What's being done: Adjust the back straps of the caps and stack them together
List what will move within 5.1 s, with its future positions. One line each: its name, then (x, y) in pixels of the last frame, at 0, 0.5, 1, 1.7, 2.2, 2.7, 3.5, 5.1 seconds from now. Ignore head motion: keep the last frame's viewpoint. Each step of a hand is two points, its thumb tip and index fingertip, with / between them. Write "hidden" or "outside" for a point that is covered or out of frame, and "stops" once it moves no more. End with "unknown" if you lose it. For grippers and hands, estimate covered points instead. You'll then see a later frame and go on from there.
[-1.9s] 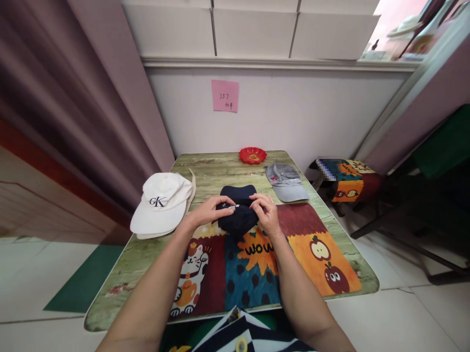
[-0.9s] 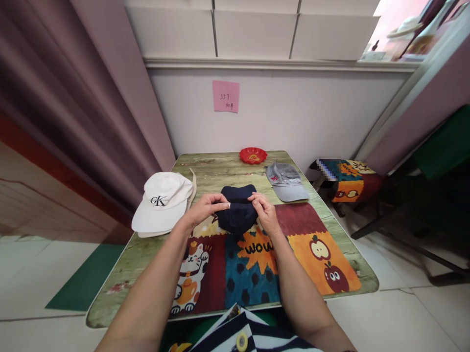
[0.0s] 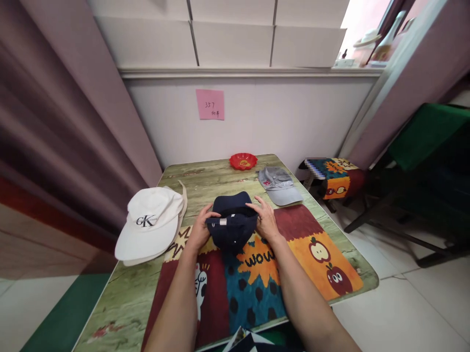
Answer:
navy blue baseball cap: (231, 221) (231, 208) (230, 223) (240, 220) (225, 204) (256, 178) (280, 177) (279, 181)
left hand: (218, 223)/(221, 218) (213, 209)/(213, 205) (199, 207)/(221, 202) (223, 215)/(232, 211) (220, 210)/(218, 201) (227, 211)/(232, 210) (227, 212)/(231, 211) (233, 215)/(233, 215)
right hand: (256, 216)/(247, 205) (254, 209)/(252, 203) (257, 202)/(243, 202) (256, 206)/(243, 208) (253, 212)/(247, 208) (274, 189)/(274, 185) (295, 192)/(296, 188) (273, 194)/(268, 198)

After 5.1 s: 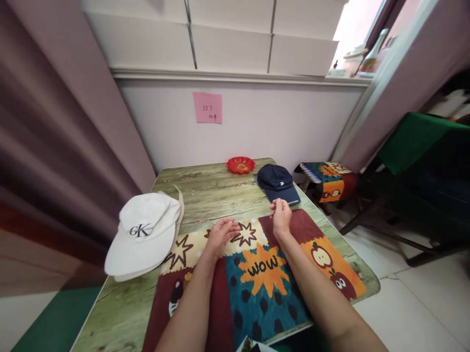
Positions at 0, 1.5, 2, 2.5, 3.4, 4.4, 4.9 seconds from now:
white cap with black CK logo: (144, 231) hidden (150, 216) (229, 212) (237, 221) (234, 228) (240, 221)
right hand: (274, 199)/(269, 203) (248, 208)/(245, 213) (246, 207)/(244, 212) (252, 207)/(234, 204) (257, 199)/(238, 199) (256, 201)/(237, 201) (258, 199)/(241, 198)

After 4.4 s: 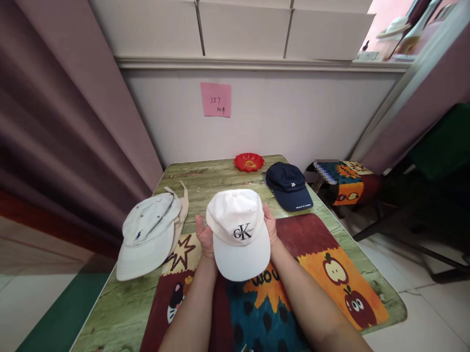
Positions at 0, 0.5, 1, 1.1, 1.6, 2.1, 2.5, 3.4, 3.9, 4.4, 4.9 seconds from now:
white cap with black CK logo: (239, 233) (246, 225) (245, 220) (238, 218) (230, 199) (236, 195) (238, 187) (229, 209) (234, 210) (238, 207) (238, 205)
left hand: (198, 216)/(222, 204) (215, 209)/(231, 203) (226, 226)/(232, 217) (219, 222)/(224, 212) (217, 211)/(215, 208) (225, 215)/(223, 210) (222, 213)/(220, 208) (195, 206)/(214, 199) (207, 205)/(220, 201) (213, 208)/(214, 205) (228, 214)/(225, 204)
right hand: (263, 204)/(243, 202) (266, 202)/(248, 199) (266, 203)/(255, 198) (263, 206)/(256, 198) (253, 206)/(250, 201) (256, 203)/(254, 198) (255, 204)/(255, 199) (261, 207)/(257, 206) (259, 206)/(257, 197) (260, 204)/(257, 195) (241, 219)/(243, 214)

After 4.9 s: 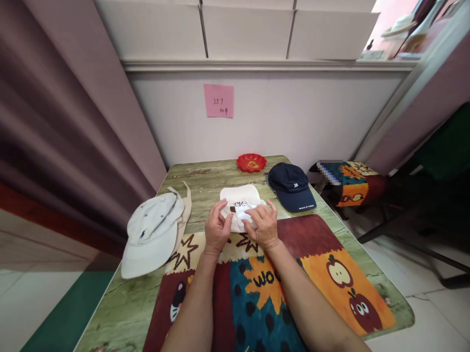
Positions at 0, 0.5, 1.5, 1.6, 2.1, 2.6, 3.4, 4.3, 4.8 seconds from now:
left hand: (231, 214)/(227, 204) (235, 215)/(230, 204) (241, 216)/(239, 212) (241, 217)/(239, 212) (240, 216)/(240, 217) (236, 214)/(235, 214) stops
right hand: (244, 220)/(245, 214) (252, 210)/(253, 203) (245, 212)/(244, 216) (245, 212)/(244, 214) (250, 209)/(245, 211) (251, 209)/(248, 209) (245, 215)/(246, 220) stops

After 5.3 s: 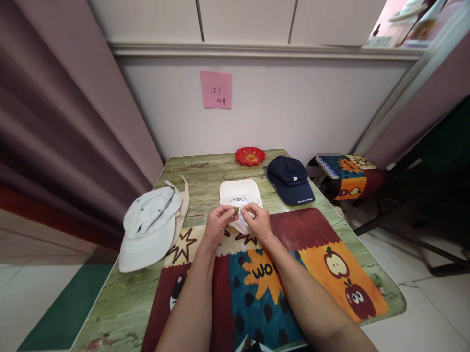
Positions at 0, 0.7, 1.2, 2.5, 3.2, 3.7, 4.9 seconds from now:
left hand: (235, 210)/(234, 210) (216, 204)/(214, 204) (227, 206)/(224, 206) (232, 208)/(232, 208) (230, 208)/(229, 207) (235, 211)/(234, 208) (219, 202)/(214, 198)
right hand: (243, 210)/(242, 214) (246, 210)/(245, 211) (241, 213)/(244, 210) (244, 209)/(245, 206) (244, 209)/(245, 208) (244, 210)/(243, 212) (250, 206)/(250, 196)

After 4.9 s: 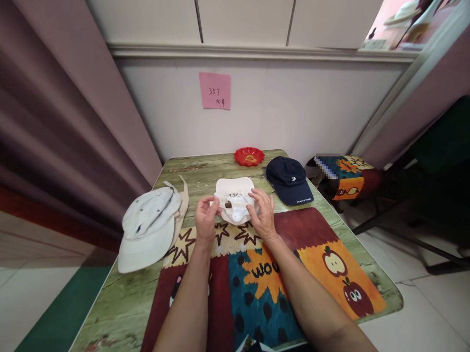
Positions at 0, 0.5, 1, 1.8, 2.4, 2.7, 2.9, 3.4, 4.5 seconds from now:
white cap with black CK logo: (235, 199) (235, 201) (235, 200) (235, 201) (235, 200) (236, 200) (237, 201) (236, 201) (231, 211)
left hand: (219, 202)/(214, 199) (226, 209)/(229, 197) (231, 214)/(232, 204) (227, 214)/(225, 211) (228, 215)/(225, 213) (228, 214)/(226, 213) (216, 207)/(218, 199) (215, 215)/(222, 206) (203, 199)/(208, 195)
right hand: (249, 206)/(249, 196) (248, 207)/(246, 198) (250, 206)/(247, 199) (252, 205)/(250, 198) (253, 204)/(249, 195) (259, 202)/(254, 193) (262, 203)/(257, 191) (262, 211)/(253, 200) (253, 204)/(247, 202)

